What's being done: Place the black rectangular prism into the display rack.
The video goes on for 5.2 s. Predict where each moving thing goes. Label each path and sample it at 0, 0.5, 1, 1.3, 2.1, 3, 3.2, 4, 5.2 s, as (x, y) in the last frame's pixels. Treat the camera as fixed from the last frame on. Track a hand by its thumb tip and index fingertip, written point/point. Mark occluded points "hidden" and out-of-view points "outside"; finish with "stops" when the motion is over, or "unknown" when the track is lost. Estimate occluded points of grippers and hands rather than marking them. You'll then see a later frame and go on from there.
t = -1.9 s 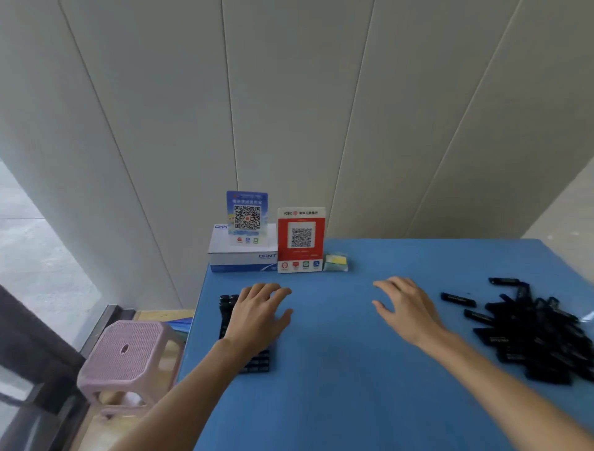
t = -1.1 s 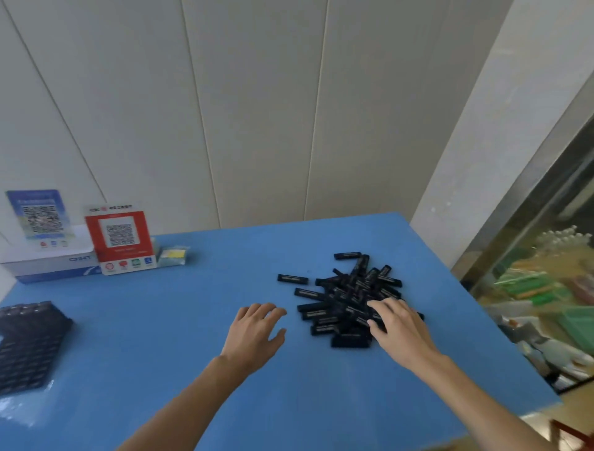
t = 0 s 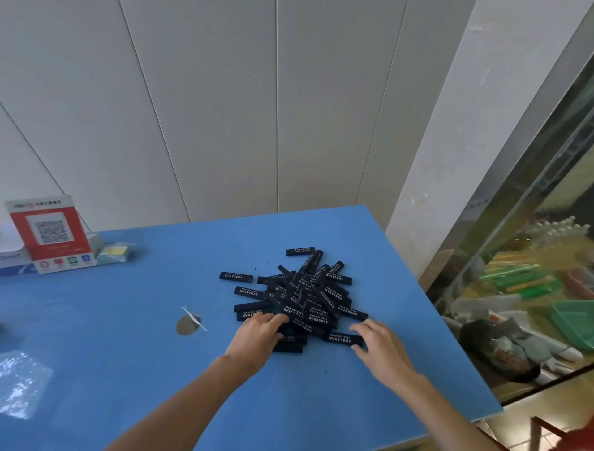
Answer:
black rectangular lipstick box: (277, 325) (267, 321) (189, 319) (89, 348) outside outside outside outside outside
black rectangular lipstick box: (343, 338) (348, 320) (257, 308) (175, 323) outside outside outside outside outside
left hand: (282, 327)/(287, 311) (234, 332)/(262, 305) (187, 333)/(201, 293) (102, 357)/(123, 313) outside outside outside outside outside
right hand: (351, 341)/(348, 324) (352, 328)/(350, 320) (258, 307)/(257, 290) (174, 317)/(172, 301) outside outside outside outside outside

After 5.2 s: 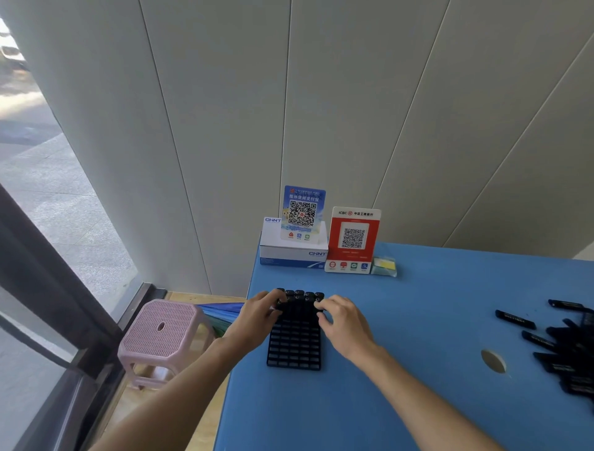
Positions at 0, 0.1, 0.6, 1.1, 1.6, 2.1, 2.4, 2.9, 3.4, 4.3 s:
black rectangular lipstick box: hidden hidden hidden hidden outside outside outside outside outside (579, 440)
left hand: (278, 310)/(284, 300) (277, 311)/(284, 301) (284, 317)/(286, 292) (365, 370)/(364, 342) outside/(520, 435) outside/(588, 431) outside outside outside outside/(527, 443)
right hand: (320, 311)/(315, 302) (320, 310)/(314, 302) (336, 315)/(336, 290) (432, 374)/(438, 345) outside outside outside outside outside outside/(592, 422)

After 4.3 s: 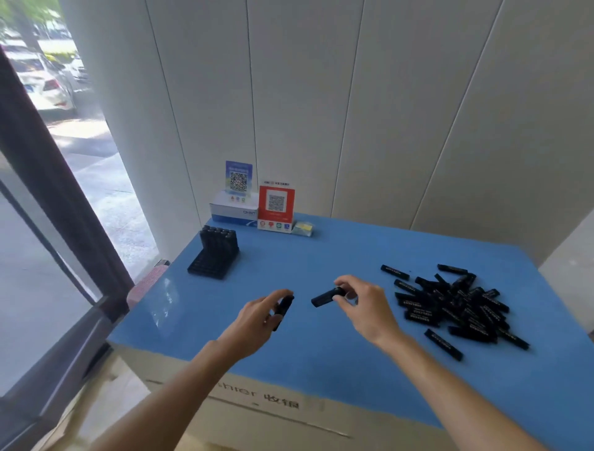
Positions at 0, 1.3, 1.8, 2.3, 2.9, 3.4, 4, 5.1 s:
black rectangular lipstick box: (282, 312) (195, 229) (206, 232) (209, 236) (210, 237) (210, 237) (211, 237) hidden
black rectangular lipstick box: (328, 297) (223, 231) (222, 234) (221, 236) (221, 236) (222, 238) (219, 236) hidden
left hand: (277, 313)/(292, 293) (193, 234)/(198, 220) (205, 234)/(209, 224) (206, 239)/(207, 229) (208, 236)/(210, 230) (208, 234)/(210, 229) (206, 240)/(208, 235) (342, 322)/(345, 308)
right hand: (334, 297)/(334, 284) (220, 231)/(220, 226) (218, 235)/(219, 229) (219, 244)/(218, 236) (219, 242)/(218, 238) (219, 243)/(219, 240) (217, 240)/(222, 233) (423, 348)/(434, 336)

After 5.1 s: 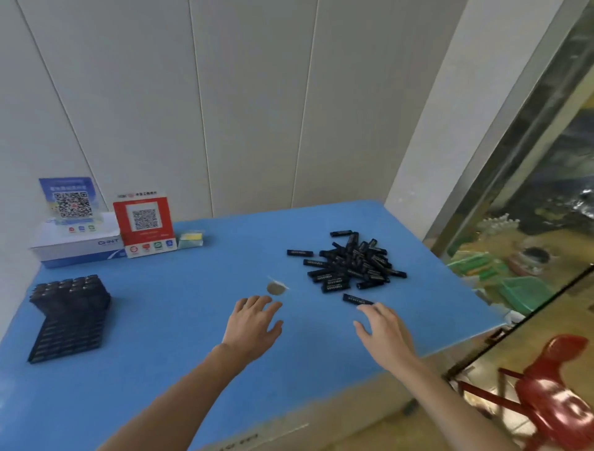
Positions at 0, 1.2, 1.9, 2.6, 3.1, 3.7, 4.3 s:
black rectangular lipstick box: (357, 300) (365, 297) (351, 295) (195, 330) (136, 319) (69, 295) (61, 295)
black rectangular lipstick box: (336, 287) (342, 288) (310, 313) (122, 367) (45, 353) (20, 314) (19, 310)
left hand: (278, 328)/(275, 312) (332, 294)/(339, 285) (298, 322)/(315, 290) (127, 381)/(134, 345) (50, 369)/(57, 328) (28, 326)/(27, 296) (19, 316)/(26, 294)
right hand: (356, 317)/(359, 301) (372, 299)/(375, 294) (351, 295)/(351, 285) (188, 329)/(185, 311) (130, 318)/(126, 305) (67, 297)/(64, 287) (58, 293)/(56, 287)

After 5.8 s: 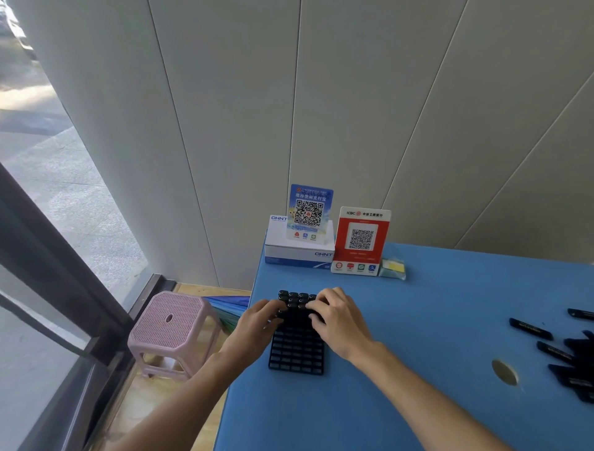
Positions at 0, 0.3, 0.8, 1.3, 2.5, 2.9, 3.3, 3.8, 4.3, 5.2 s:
black rectangular lipstick box: hidden hidden hidden hidden outside outside outside outside outside (324, 372)
black rectangular lipstick box: hidden hidden hidden hidden outside outside outside outside (578, 429) (387, 355)
left hand: (279, 319)/(284, 308) (279, 322)/(282, 309) (327, 341)/(331, 322) outside/(475, 421) outside outside outside outside outside/(514, 439) (327, 371)/(323, 339)
right hand: (312, 319)/(309, 308) (332, 317)/(329, 304) (389, 359)/(392, 344) outside outside outside outside outside (585, 432)/(576, 403) (385, 360)/(384, 348)

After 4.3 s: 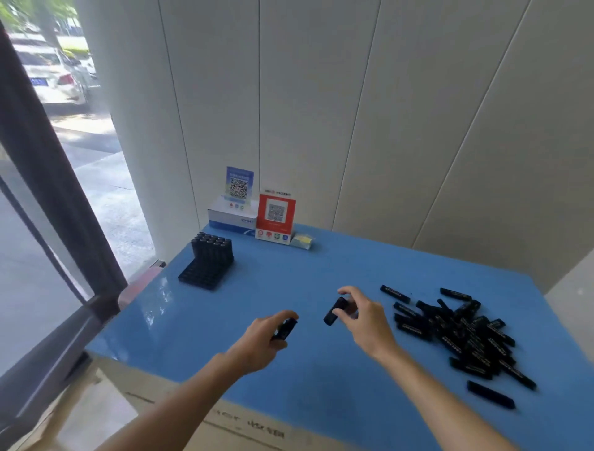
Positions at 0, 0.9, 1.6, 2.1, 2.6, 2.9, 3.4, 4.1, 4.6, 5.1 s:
black rectangular lipstick box: (284, 329) (196, 267) (188, 237) (193, 241) stops
black rectangular lipstick box: (336, 311) (245, 268) (226, 246) (222, 250) stops
left hand: (283, 338)/(297, 316) (200, 269)/(205, 251) (196, 239)/(200, 231) (197, 248)/(199, 240) stops
right hand: (335, 309)/(337, 293) (241, 269)/(243, 262) (220, 248)/(222, 241) (219, 251)/(220, 247) (216, 250)/(220, 240) (216, 250)/(220, 239) (217, 251)/(222, 244) (219, 254)/(223, 248) stops

